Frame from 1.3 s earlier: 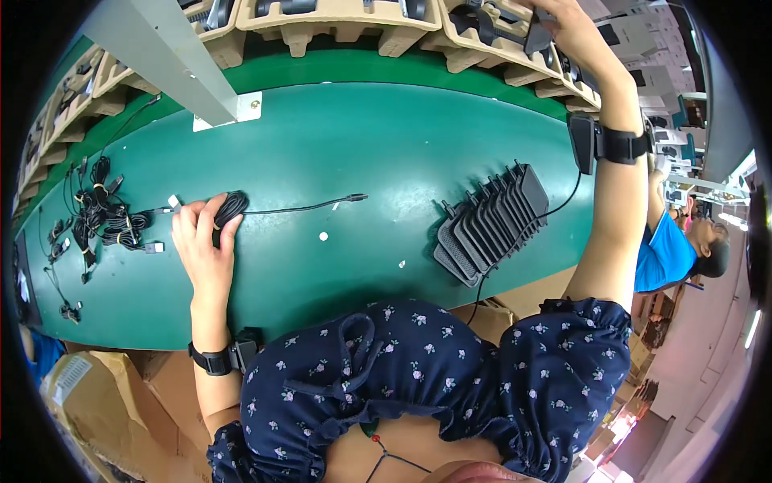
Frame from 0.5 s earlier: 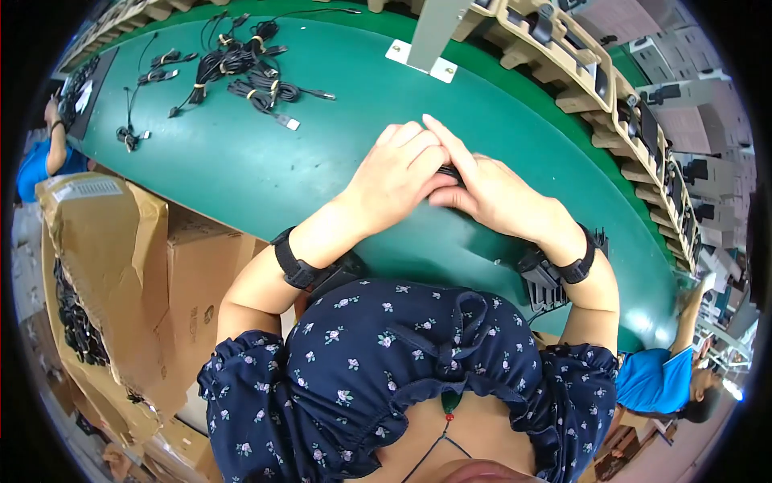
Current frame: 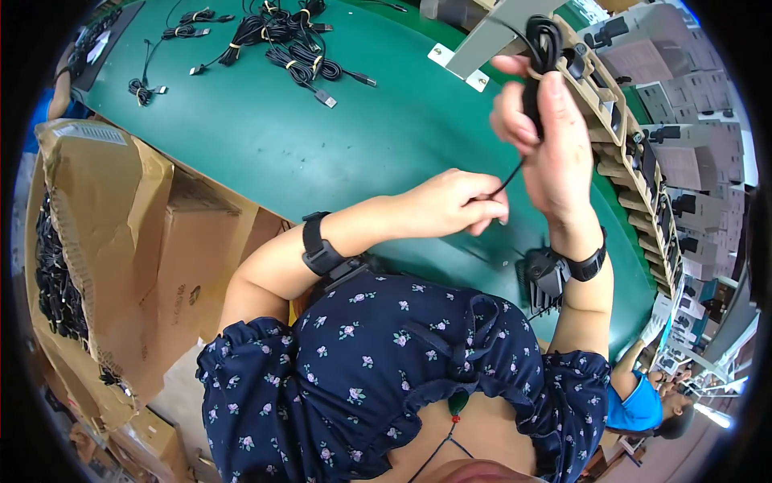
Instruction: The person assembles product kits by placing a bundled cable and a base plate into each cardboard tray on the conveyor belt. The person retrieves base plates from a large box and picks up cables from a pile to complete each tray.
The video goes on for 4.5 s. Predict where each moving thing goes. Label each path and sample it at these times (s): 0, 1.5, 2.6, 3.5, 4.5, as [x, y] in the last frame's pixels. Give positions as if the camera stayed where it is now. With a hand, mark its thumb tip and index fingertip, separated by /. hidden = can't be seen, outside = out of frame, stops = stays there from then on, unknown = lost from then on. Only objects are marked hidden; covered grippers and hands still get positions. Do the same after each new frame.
bundled black USB cable: [539, 70] [644, 149] hidden hidden hidden
bundled black USB cable: [292, 65] [446, 172] [454, 163] [456, 152] [463, 169]
black base plate: [597, 279] [597, 279] [597, 279] [597, 267] [638, 139]
left hand: [502, 206]/[495, 206] [430, 177]/[438, 159] [449, 172]/[451, 157] [449, 157]/[450, 144] [449, 177]/[458, 162]
right hand: [559, 75]/[506, 62] [644, 147]/[653, 155] [636, 157]/[638, 154] [583, 267]/[599, 256] [639, 145]/[654, 147]

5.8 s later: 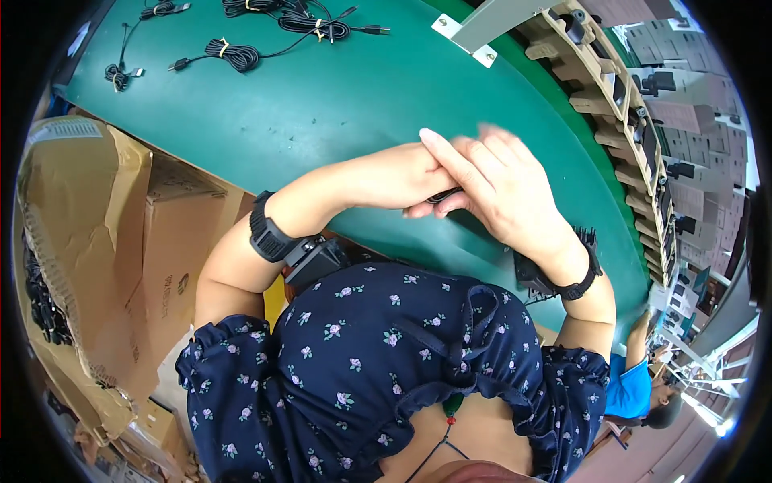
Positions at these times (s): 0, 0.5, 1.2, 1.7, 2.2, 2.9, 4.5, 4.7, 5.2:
bundled black USB cable: [444, 194] [652, 144] hidden hidden hidden hidden hidden hidden hidden
bundled black USB cable: [232, 53] [222, 67] [449, 144] [453, 146] [449, 137] [449, 122] [449, 143] [446, 143] [443, 138]
black base plate: [608, 263] [608, 263] [608, 263] [608, 263] [608, 263] [596, 261] [664, 161] stops
left hand: [469, 175]/[462, 195] [200, 73]/[216, 44] [442, 154]/[452, 137] [443, 156]/[454, 135] [441, 151]/[451, 129] [441, 130]/[449, 112] [443, 153]/[450, 133] [439, 155]/[446, 132] [436, 149]/[441, 129]
right hand: [451, 203]/[428, 142] [661, 150]/[660, 143] [643, 121]/[647, 131] [646, 131]/[654, 138] [641, 131]/[641, 135] [558, 277]/[586, 241] [665, 151]/[669, 139] [661, 184]/[662, 174] [658, 189]/[658, 186]

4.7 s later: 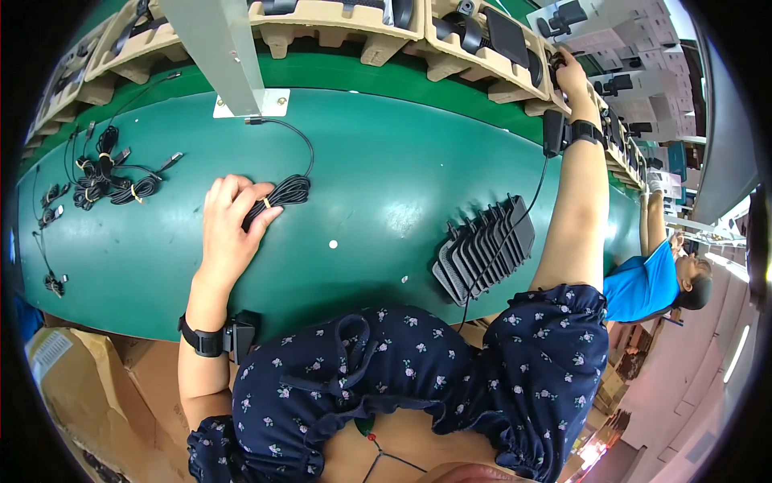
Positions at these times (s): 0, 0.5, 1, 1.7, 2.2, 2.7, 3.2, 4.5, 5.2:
bundled black USB cable: [273, 199] [267, 197] [279, 186] [264, 122] [274, 218] [511, 10] [505, 37] hidden hidden
bundled black USB cable: [135, 191] [135, 191] [135, 191] [135, 191] [135, 191] [151, 181] [250, 219] [251, 203] [250, 199]
bundled black USB cable: hidden hidden hidden hidden hidden [101, 180] [166, 215] stops
bundled black USB cable: hidden hidden hidden hidden hidden [115, 147] [146, 176] [151, 170] [151, 170]
left hand: [277, 210]/[268, 190] [272, 207]/[263, 189] [282, 194]/[274, 177] [319, 240]/[304, 177] [267, 204]/[283, 207] [149, 191]/[141, 170] [255, 228]/[246, 209] [262, 213]/[246, 194] [257, 210]/[244, 194]
right hand: [561, 63]/[558, 52] [560, 71]/[559, 67] [551, 49]/[553, 40] [238, 150]/[228, 138] [281, 240]/[258, 221] [507, 14]/[526, 9] [508, 34]/[522, 36] [515, 33]/[519, 24] [522, 45]/[530, 36]

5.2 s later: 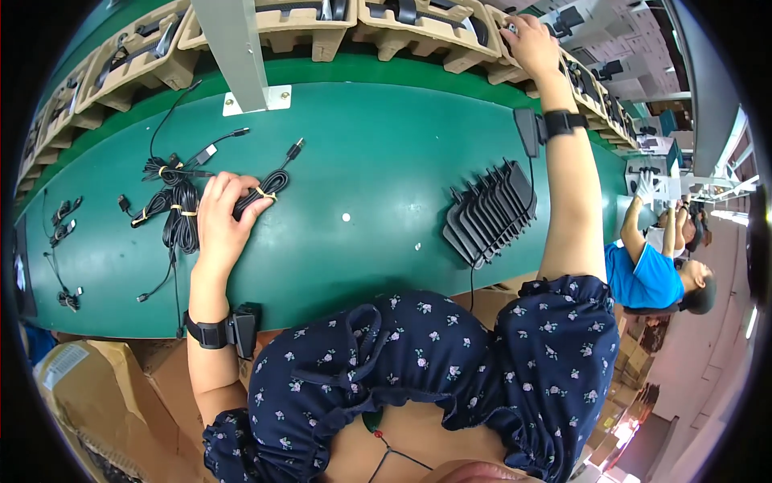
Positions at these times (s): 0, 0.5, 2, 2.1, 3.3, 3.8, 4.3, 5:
bundled black USB cable: [262, 191] [264, 192] [248, 206] [249, 204] [252, 252] [485, 15] [471, 10] hidden
bundled black USB cable: [187, 208] [187, 208] [187, 208] [187, 208] [187, 208] [183, 199] [276, 208] [281, 209]
black base plate: [522, 188] [521, 186] [467, 10] [467, 10] [440, 25] hidden hidden hidden
left hand: [268, 203]/[255, 188] [262, 198]/[252, 183] [276, 208]/[264, 188] [277, 207]/[265, 187] [295, 205]/[307, 201] [195, 211]/[173, 200] [283, 220]/[276, 203] [291, 216]/[280, 201]
right hand: [507, 31]/[513, 21] [521, 196]/[535, 172] [472, 18]/[477, 7] [448, 23]/[449, 10] [307, 223]/[255, 196] [502, 13]/[509, 7] outside/[489, 3] [473, 11]/[477, 10]

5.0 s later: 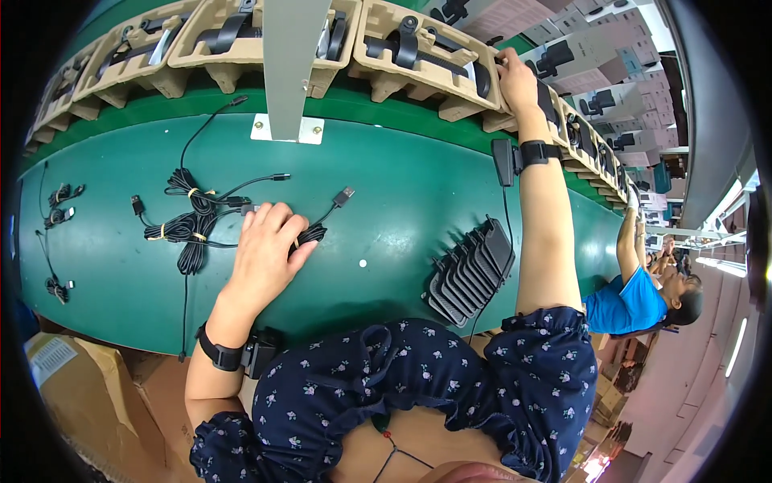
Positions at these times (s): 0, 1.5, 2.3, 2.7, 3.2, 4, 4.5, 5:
bundled black USB cable: [302, 238] [293, 223] [294, 226] [292, 228] [294, 229] stops
black base plate: [498, 246] [486, 228] [483, 205] [468, 201] [435, 192] [495, 153] [541, 85] [516, 83]
black base plate: hidden [477, 229] [478, 206] [465, 200] [428, 207] [399, 271] stops
left hand: [310, 246]/[303, 231] [298, 226]/[287, 213] [300, 227]/[290, 215] [299, 229]/[289, 217] [303, 234]/[292, 219] [302, 232]/[290, 219] [303, 234]/[292, 223] [308, 236]/[297, 223]
right hand: [498, 64]/[502, 62] [489, 257]/[481, 212] [497, 230]/[492, 202] [496, 215]/[493, 201] [456, 203]/[450, 192] [517, 155]/[517, 141] [562, 69]/[562, 64] [511, 77]/[522, 62]

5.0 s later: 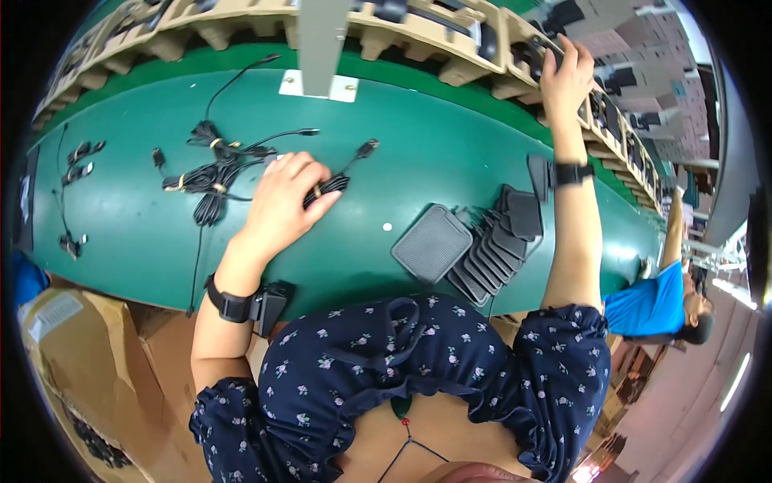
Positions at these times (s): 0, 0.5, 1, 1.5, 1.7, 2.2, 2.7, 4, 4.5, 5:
bundled black USB cable: [321, 190] [351, 161] [338, 160] [439, 105] [558, 53] hidden hidden hidden hidden hidden
bundled black USB cable: [215, 141] [215, 141] [215, 141] [215, 141] [215, 141] [330, 176] [338, 183] [331, 174] [335, 179] [344, 182]
black base plate: [556, 58] [559, 79] [559, 79] [559, 79] hidden hidden hidden hidden hidden hidden
black base plate: [431, 244] [431, 244] [431, 244] [431, 244] [431, 244] [431, 244] [431, 244] [499, 72] [538, 49] [526, 51]
left hand: [337, 195]/[325, 180] [345, 186]/[323, 149] [330, 154]/[361, 164] [248, 144]/[263, 115] [213, 149]/[227, 120] [319, 183]/[329, 162] [327, 194]/[337, 175] [322, 179]/[324, 163] [325, 185]/[328, 169] [336, 183]/[338, 168]
right hand: [551, 53]/[562, 39] [390, 168]/[372, 141] [350, 190]/[340, 152] [457, 118]/[445, 85] [568, 60]/[571, 46] [538, 43]/[551, 46] [541, 48]/[548, 52] [522, 72]/[533, 73] [547, 46]/[550, 59] [379, 193]/[372, 149]

